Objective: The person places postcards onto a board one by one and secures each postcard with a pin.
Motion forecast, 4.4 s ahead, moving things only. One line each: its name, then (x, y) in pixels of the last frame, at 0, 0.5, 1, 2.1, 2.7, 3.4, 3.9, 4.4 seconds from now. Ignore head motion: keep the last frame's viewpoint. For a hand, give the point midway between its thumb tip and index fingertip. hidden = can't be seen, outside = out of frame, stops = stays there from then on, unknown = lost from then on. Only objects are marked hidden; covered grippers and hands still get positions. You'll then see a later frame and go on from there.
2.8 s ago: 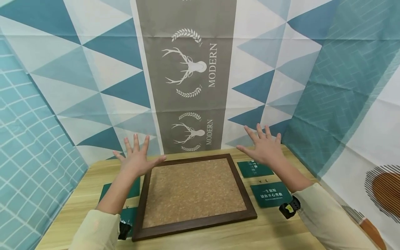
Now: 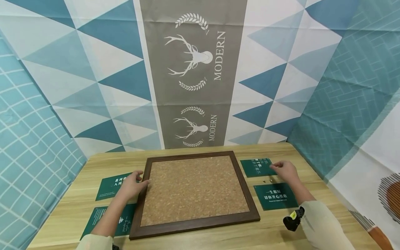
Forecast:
green postcard with white text: (258, 167) (258, 167) (258, 167) (259, 164) (261, 164) (257, 158) (250, 156) (244, 157)
left hand: (140, 178) (139, 184) stops
right hand: (272, 168) (272, 171) (272, 173) (272, 170) (275, 164) (271, 158) (264, 156) (257, 157)

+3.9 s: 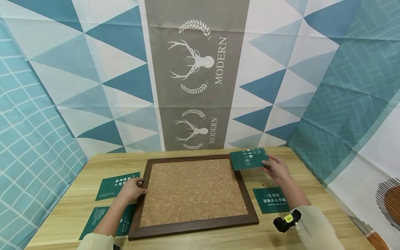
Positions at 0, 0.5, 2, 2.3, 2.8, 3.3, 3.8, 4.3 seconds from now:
green postcard with white text: (249, 159) (243, 160) (215, 161) (210, 162) (203, 163) (198, 165) (192, 165) (187, 167)
right hand: (264, 159) (256, 159) (227, 161) (222, 162) (215, 163) (209, 164) (204, 165) (198, 167)

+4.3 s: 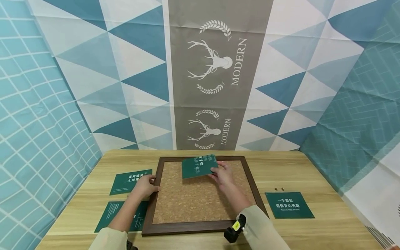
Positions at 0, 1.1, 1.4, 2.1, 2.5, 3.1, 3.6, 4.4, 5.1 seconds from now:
green postcard with white text: (200, 167) (190, 168) (188, 170) (185, 173) stops
right hand: (211, 167) (200, 168) (198, 169) (198, 172) (197, 173) (197, 174) (197, 175) (196, 174) (203, 170)

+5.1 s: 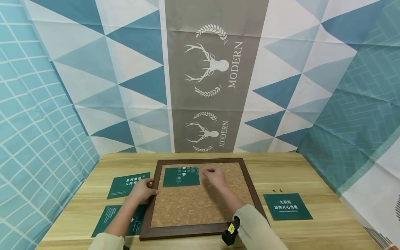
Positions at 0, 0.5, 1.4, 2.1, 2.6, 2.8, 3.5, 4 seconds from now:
right hand: (201, 172) (211, 171) (243, 167) (275, 175) (282, 184) (282, 187) (282, 192) (281, 193)

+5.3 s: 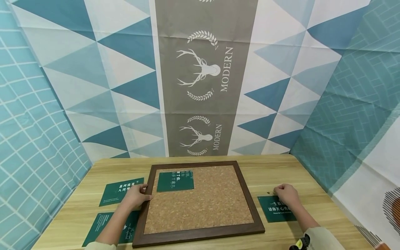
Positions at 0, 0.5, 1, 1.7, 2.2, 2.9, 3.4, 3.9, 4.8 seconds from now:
small metal push pin: (274, 191) (273, 190) (270, 187) (265, 184) (264, 184) (262, 183) (255, 180) (248, 178) (234, 177)
right hand: (275, 193) (274, 191) (271, 188) (266, 185) (264, 185) (262, 183) (254, 181) (247, 179) (232, 177)

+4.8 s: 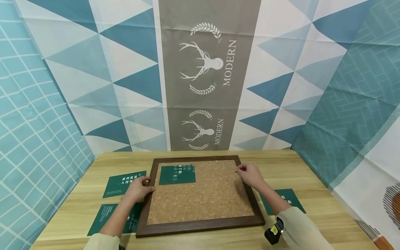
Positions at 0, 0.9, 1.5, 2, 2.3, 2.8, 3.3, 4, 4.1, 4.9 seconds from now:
small metal push pin: (236, 172) (218, 173) (209, 176) (205, 177) (204, 178) (199, 179) (197, 180) (194, 180) stops
left hand: (147, 184) (165, 172) (176, 177) (179, 180) stops
right hand: (234, 171) (217, 173) (207, 177) (203, 178) (202, 179) (197, 180) (195, 181) (191, 184) stops

